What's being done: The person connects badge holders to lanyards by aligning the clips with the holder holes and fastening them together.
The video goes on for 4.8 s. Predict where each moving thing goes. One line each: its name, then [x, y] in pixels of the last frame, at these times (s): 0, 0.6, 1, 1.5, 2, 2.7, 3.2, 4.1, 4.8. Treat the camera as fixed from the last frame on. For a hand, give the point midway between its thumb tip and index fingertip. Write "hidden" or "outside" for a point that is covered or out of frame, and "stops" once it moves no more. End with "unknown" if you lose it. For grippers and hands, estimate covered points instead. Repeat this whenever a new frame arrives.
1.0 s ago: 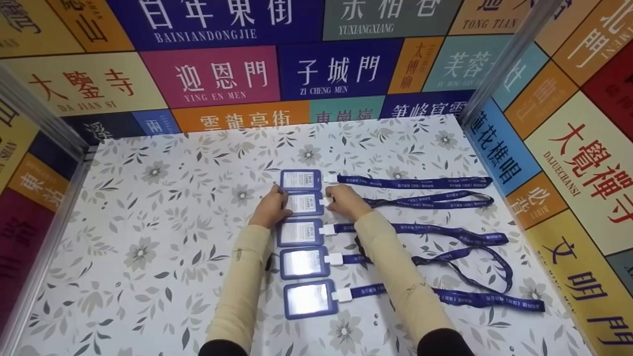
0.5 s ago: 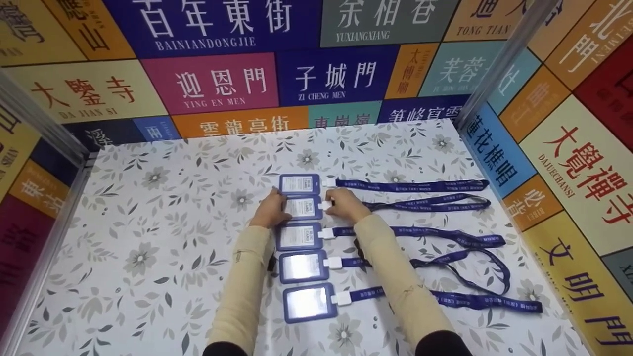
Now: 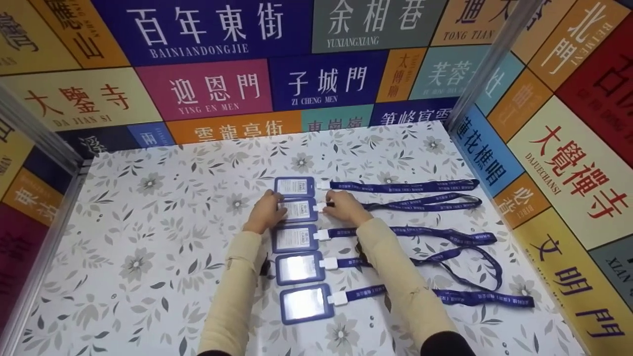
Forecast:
left hand: [291, 201] [283, 203] [276, 207] [270, 207] [273, 200] [283, 182] [285, 185] stops
right hand: [331, 201] [339, 197] [342, 189] [334, 178] [331, 178] stops

